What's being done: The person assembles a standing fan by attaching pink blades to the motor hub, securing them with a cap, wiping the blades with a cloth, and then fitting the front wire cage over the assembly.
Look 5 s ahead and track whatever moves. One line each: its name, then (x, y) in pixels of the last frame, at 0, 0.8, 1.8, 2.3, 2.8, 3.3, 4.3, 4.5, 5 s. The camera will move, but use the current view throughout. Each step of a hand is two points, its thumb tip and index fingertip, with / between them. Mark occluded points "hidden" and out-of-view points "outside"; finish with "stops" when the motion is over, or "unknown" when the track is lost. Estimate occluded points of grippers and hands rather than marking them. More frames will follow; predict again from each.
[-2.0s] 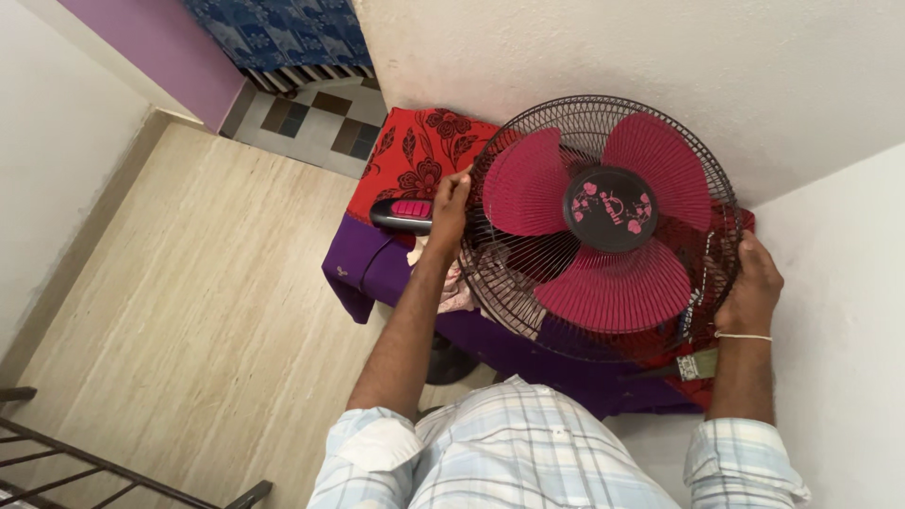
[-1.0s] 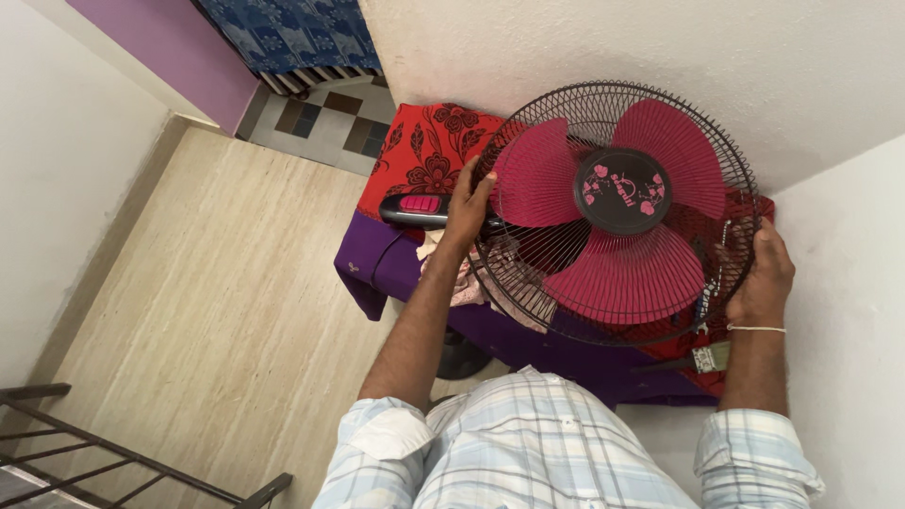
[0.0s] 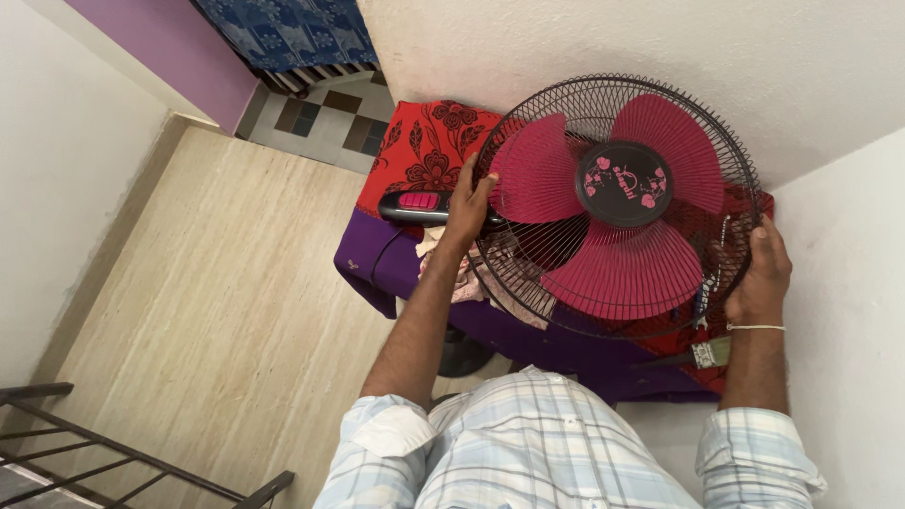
black wire front fan cage with floral centre badge: (624, 185) (625, 186) (612, 193) (604, 187) (604, 185) (604, 186) (620, 184) stops
left hand: (494, 176)/(474, 154) (490, 173)/(481, 153) (489, 178)/(476, 155) (489, 168)/(477, 149) (485, 171)/(474, 152) (483, 170)/(475, 153) (437, 193)/(435, 193) (467, 229)/(453, 224) (475, 222)/(469, 231)
right hand: (758, 226)/(752, 209) (759, 234)/(766, 213) (763, 238)/(757, 222) (763, 231)/(756, 220) (762, 230)/(758, 221) (761, 234)/(751, 217) (768, 249)/(755, 236) (737, 274)/(724, 262) (663, 282)/(659, 277)

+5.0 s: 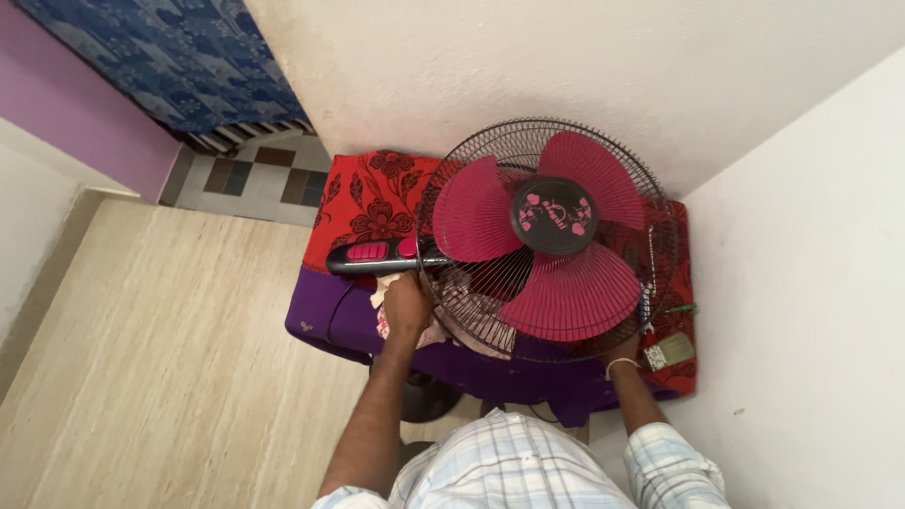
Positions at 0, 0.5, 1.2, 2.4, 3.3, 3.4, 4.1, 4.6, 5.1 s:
black wire front fan cage with floral centre badge: (553, 218) (553, 218) (552, 227) (551, 228) (547, 228) (544, 227) (546, 229) (550, 234) (548, 236)
left hand: (423, 272)/(418, 282) (426, 271)/(422, 275) (413, 262)/(417, 278) (413, 252)/(412, 243) (411, 249)/(422, 250) (410, 248)/(422, 250) (414, 244)/(421, 258) (417, 247)/(430, 263) (416, 247)/(422, 247)
right hand: (607, 306)/(603, 301) (654, 314)/(634, 302) (651, 319)/(652, 302) (659, 322)/(671, 303) (703, 298)/(680, 301) (706, 280)/(686, 287) (670, 192)/(655, 201) (641, 157)/(629, 168) (636, 158)/(625, 156)

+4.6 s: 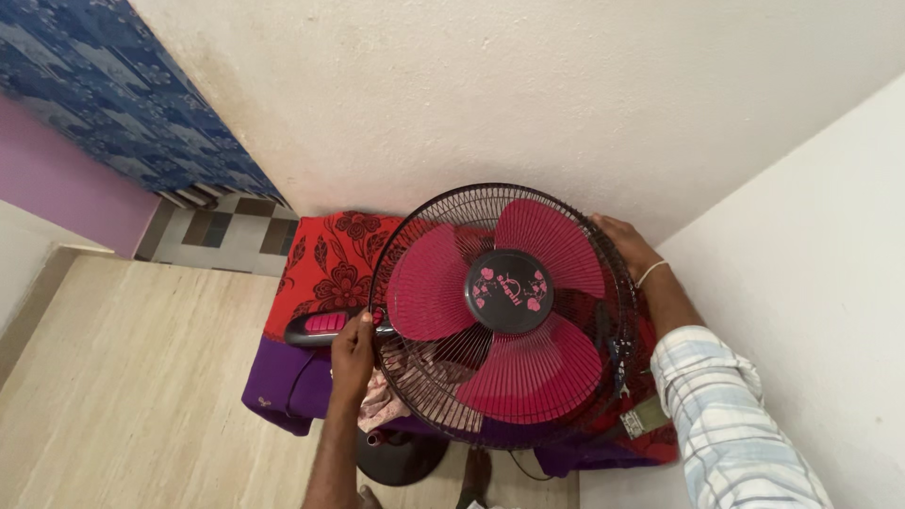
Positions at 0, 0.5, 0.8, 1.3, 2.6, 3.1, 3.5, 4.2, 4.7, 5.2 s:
black wire front fan cage with floral centre badge: (509, 293) (507, 295) (507, 294) (505, 292) (504, 292) (505, 292) (505, 293) (508, 293) (507, 282) (501, 269)
thin black fan cage rim ring: (503, 315) (501, 317) (503, 315) (501, 313) (500, 314) (504, 317) (505, 316) (508, 317) (507, 301) (502, 289)
left hand: (365, 317)/(380, 333) (364, 317)/(372, 314) (365, 314)/(361, 292) (364, 310)/(361, 290) (364, 310)/(360, 291) (364, 308)/(363, 282) (365, 303)/(361, 283) (369, 305)/(367, 288) (366, 303)/(364, 292) (366, 317)/(358, 298)
right hand: (595, 217)/(587, 223) (590, 217)/(580, 214) (589, 217)/(579, 212) (584, 216)/(575, 212) (587, 215)/(578, 211) (586, 215)/(572, 209) (588, 212)/(575, 207) (590, 217)/(579, 212) (597, 215)/(588, 213) (612, 237)/(602, 230)

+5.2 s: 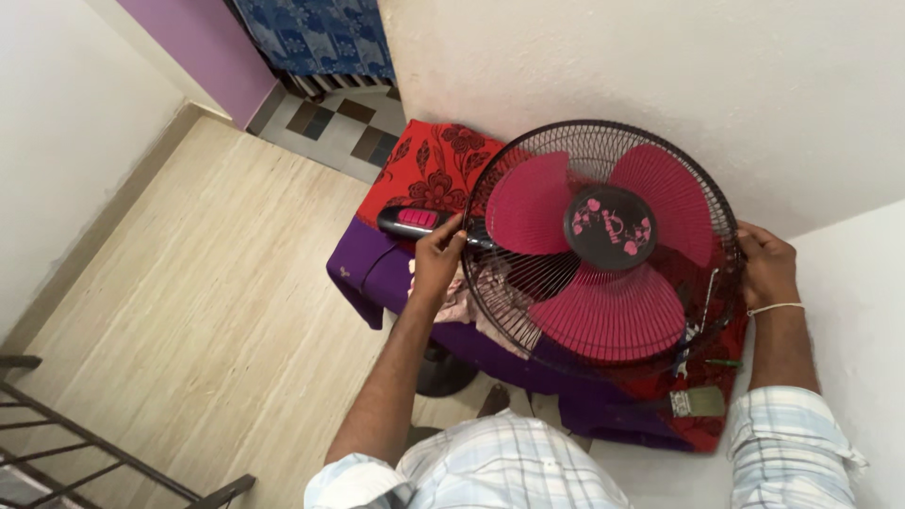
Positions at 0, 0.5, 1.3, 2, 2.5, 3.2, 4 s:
thin black fan cage rim ring: (602, 247) (599, 250) (604, 252) (590, 257) (582, 255) (589, 252) (597, 254)
left hand: (464, 232)/(460, 213) (463, 239)/(458, 217) (465, 251)/(460, 231) (457, 252)/(455, 231) (460, 252)/(457, 229) (463, 255)/(461, 227) (477, 272)/(467, 227)
right hand: (738, 231)/(729, 222) (741, 246)/(732, 236) (749, 242)/(736, 236) (741, 260)/(731, 252) (728, 279)/(720, 267) (730, 306)/(727, 289) (725, 329)/(732, 312)

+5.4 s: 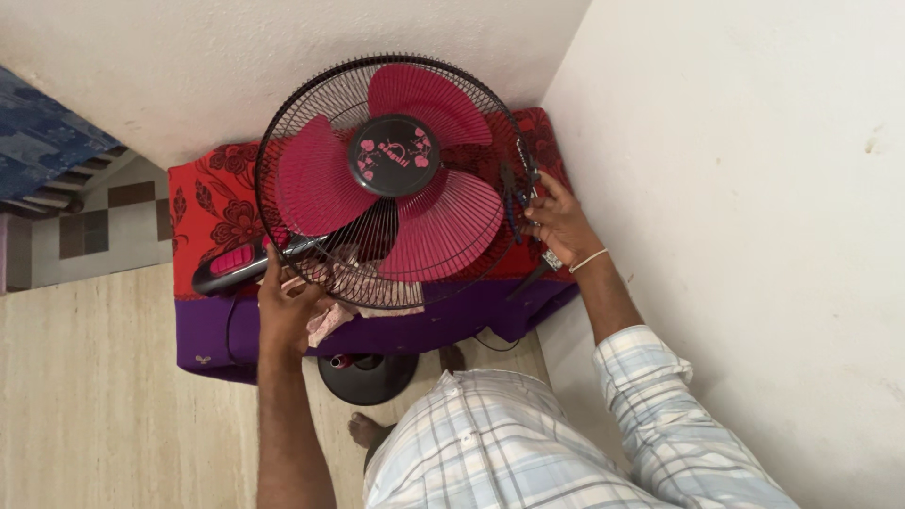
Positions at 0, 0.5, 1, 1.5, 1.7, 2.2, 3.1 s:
left hand: (317, 286)/(269, 246) (323, 287)/(273, 247) (325, 281)/(273, 241) (329, 280)/(277, 243) stops
right hand: (528, 212)/(535, 173) (521, 232)/(526, 188) (518, 241)/(527, 192) (520, 241)/(524, 196) (519, 242)/(526, 194) (519, 250)/(533, 199) (529, 233)/(537, 210)

